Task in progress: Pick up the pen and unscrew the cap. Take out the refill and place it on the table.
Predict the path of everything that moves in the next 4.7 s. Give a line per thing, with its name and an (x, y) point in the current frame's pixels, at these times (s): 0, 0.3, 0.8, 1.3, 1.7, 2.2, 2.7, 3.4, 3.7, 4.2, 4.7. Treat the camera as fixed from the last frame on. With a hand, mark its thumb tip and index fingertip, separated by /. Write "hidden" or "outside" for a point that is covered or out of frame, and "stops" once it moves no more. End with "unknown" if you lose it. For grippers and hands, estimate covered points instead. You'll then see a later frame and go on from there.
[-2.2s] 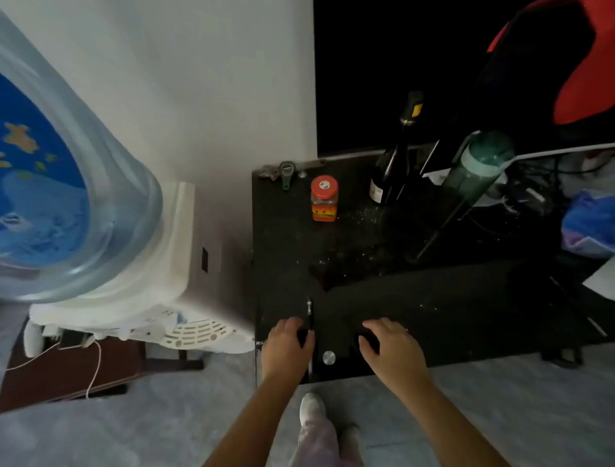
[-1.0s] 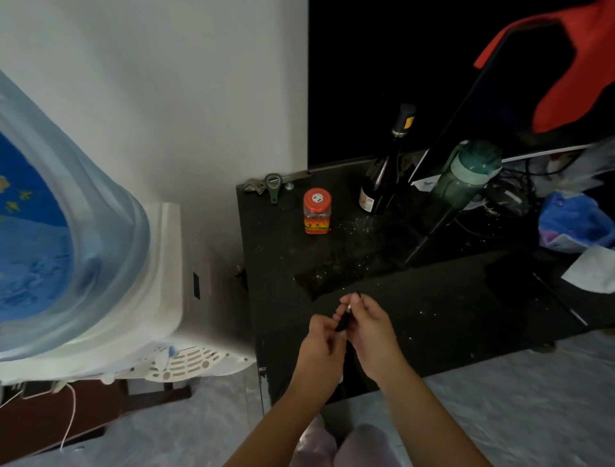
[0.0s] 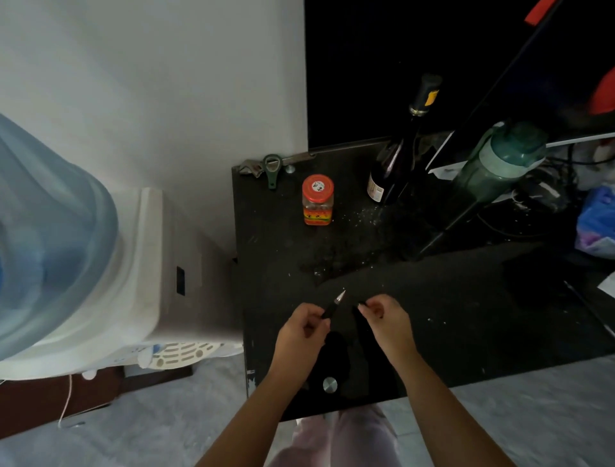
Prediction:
clear pen barrel with black grip: (320, 324) (319, 322) (329, 326) (326, 328) (329, 329) (327, 331) (323, 337) (316, 340) (316, 339) (318, 333) (313, 340)
small silver pen tip cone: (340, 297) (340, 295) (355, 298) (346, 299) (350, 301) (350, 303) (341, 311) hidden hidden hidden hidden
left hand: (329, 320)/(330, 317) (327, 319)/(328, 316) (338, 324)/(342, 327) (332, 322)/(337, 325) (336, 325)/(343, 329) (333, 327)/(340, 331) (328, 331)/(335, 336) (317, 338)/(324, 342) (315, 337)/(320, 340) (320, 330)/(324, 333) (315, 337)/(318, 338)
right hand: (359, 306)/(363, 306) (358, 315)/(365, 312) (339, 298)/(345, 311) (342, 297)/(337, 299) (346, 300)/(341, 302) (347, 302)/(338, 298) (340, 306)/(331, 302) (366, 301)/(364, 297) (375, 312)/(376, 308) (381, 313)/(385, 300) (324, 314)/(320, 313)

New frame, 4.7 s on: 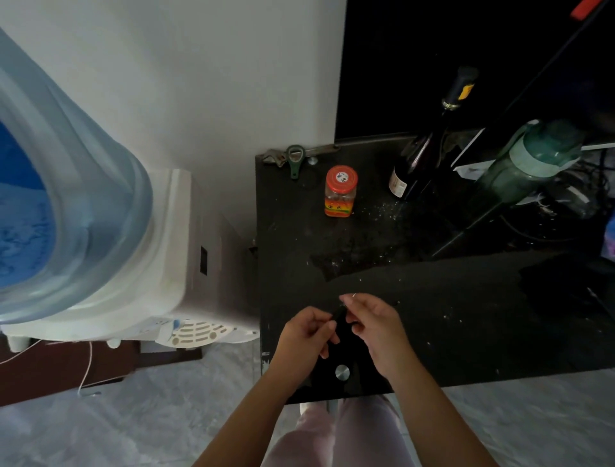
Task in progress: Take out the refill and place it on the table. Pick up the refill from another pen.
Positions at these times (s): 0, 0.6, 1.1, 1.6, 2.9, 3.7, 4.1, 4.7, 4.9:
clear pen barrel with black grip: (330, 325) (294, 341) (287, 342) (296, 345) (582, 411) outside outside outside outside
pale, nearly empty pen refill: (350, 296) (347, 301) (338, 331) (337, 334) (318, 327) stops
left hand: (332, 323)/(335, 323) (300, 338)/(300, 340) (295, 334)/(295, 331) (299, 337)/(301, 335) (592, 390)/(602, 391) outside outside outside outside
right hand: (343, 300)/(339, 299) (376, 278)/(375, 275) (344, 295)/(347, 300) (342, 301)/(349, 307) outside outside outside (612, 318)/(606, 311) (612, 319)/(605, 315)

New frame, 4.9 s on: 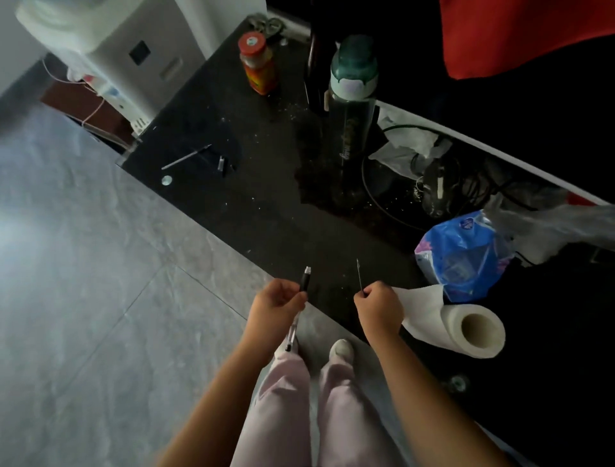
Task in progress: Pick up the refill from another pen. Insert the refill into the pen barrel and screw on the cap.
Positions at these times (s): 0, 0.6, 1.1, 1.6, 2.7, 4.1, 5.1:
clear pen barrel with black grip: (298, 308) (293, 291) (288, 282) (294, 279) (300, 286) (18, 211) (132, 114)
black ink pen refill: (362, 291) (380, 248) (385, 236) (383, 237) (350, 256) (55, 170) (169, 101)
left hand: (304, 292)/(303, 293) (306, 279)/(307, 277) (305, 271)/(307, 273) (306, 272)/(309, 275) (315, 280)/(321, 283) (26, 198)/(17, 194) (139, 110)/(141, 105)
right hand: (362, 291)/(366, 290) (375, 248)/(379, 242) (399, 231)/(400, 230) (395, 233)/(395, 229) (348, 257)/(347, 250) (120, 201)/(109, 194) (225, 168)/(235, 163)

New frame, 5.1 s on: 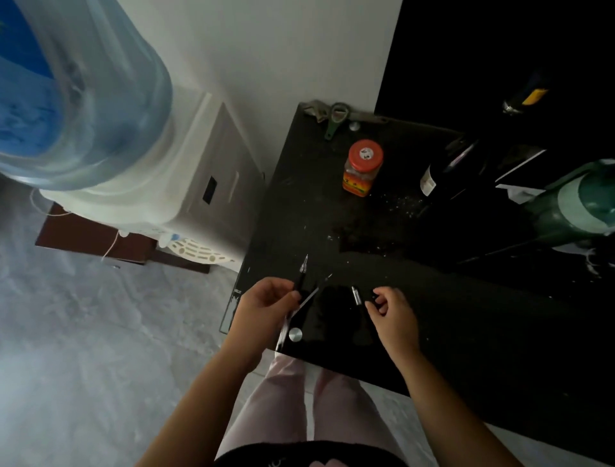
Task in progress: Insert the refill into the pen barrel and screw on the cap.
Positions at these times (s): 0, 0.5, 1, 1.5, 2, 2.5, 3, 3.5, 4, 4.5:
clear pen barrel with black grip: (292, 304) (282, 298) (275, 264) (291, 266) (287, 264) (286, 262) (285, 272) (287, 276) stops
small silver pen tip cone: hidden hidden (350, 254) (357, 244) (335, 268) (331, 264) (327, 275) (330, 281) (339, 281) hidden
black ink pen refill: (306, 260) (308, 254) (331, 232) (354, 238) hidden hidden hidden hidden hidden hidden
left hand: (296, 295)/(299, 290) (290, 287)/(294, 284) (290, 263)/(298, 258) (306, 266)/(314, 265) (307, 264)/(316, 263) (308, 263)/(315, 263) (310, 272)/(317, 273) (309, 276)/(314, 280) (313, 280)/(315, 285) (315, 276)/(317, 280)
right hand: (367, 302)/(372, 290) (373, 293)/(374, 290) (359, 247)/(354, 243) (367, 246)/(367, 231) (346, 252)/(343, 253) (343, 250)/(337, 251) (334, 255)/(339, 266) (339, 265)/(340, 264) (338, 276)/(339, 270) (337, 264)/(336, 267)

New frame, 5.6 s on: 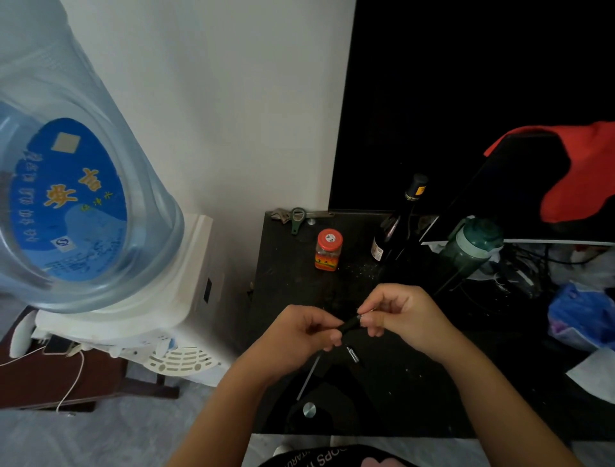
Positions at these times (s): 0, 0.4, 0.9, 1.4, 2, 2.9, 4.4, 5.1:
clear pen barrel with black grip: (328, 335) (328, 328) (333, 331) (327, 326) (279, 351) (264, 347) (251, 358) (330, 365)
pen cap with clip: (353, 354) (353, 354) (353, 354) (353, 354) (354, 349) (331, 317) (288, 348) (353, 330)
small silver pen tip cone: (362, 315) (363, 311) (368, 308) (360, 305) (294, 319) (293, 319) hidden hidden
left hand: (340, 333)/(350, 336) (341, 325)/(350, 319) (341, 325)/(353, 327) (338, 324)/(349, 320) (286, 344)/(293, 339) (273, 340)/(282, 336) (271, 359)/(271, 361) (296, 351)/(294, 351)
right hand: (358, 318)/(359, 314) (355, 311)/(362, 310) (361, 313)/(363, 309) (353, 315)/(350, 301) (347, 355)/(350, 340) (328, 316)/(329, 309) (296, 345)/(294, 337) (346, 338)/(344, 332)

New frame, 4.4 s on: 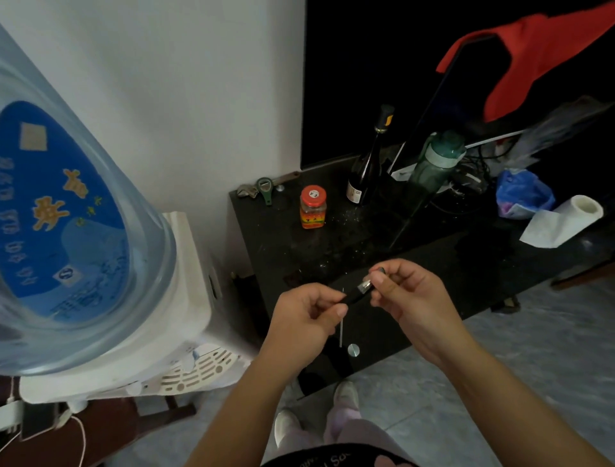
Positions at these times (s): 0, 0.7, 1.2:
clear pen barrel with black grip: (332, 309) (373, 298) (366, 310)
pen cap with clip: (371, 282) (382, 261) (362, 281)
left hand: (346, 304)/(355, 303) (335, 301)/(336, 301) (332, 308)/(329, 307)
right hand: (374, 278)/(368, 273) (377, 271)/(374, 266) (360, 289)/(364, 288)

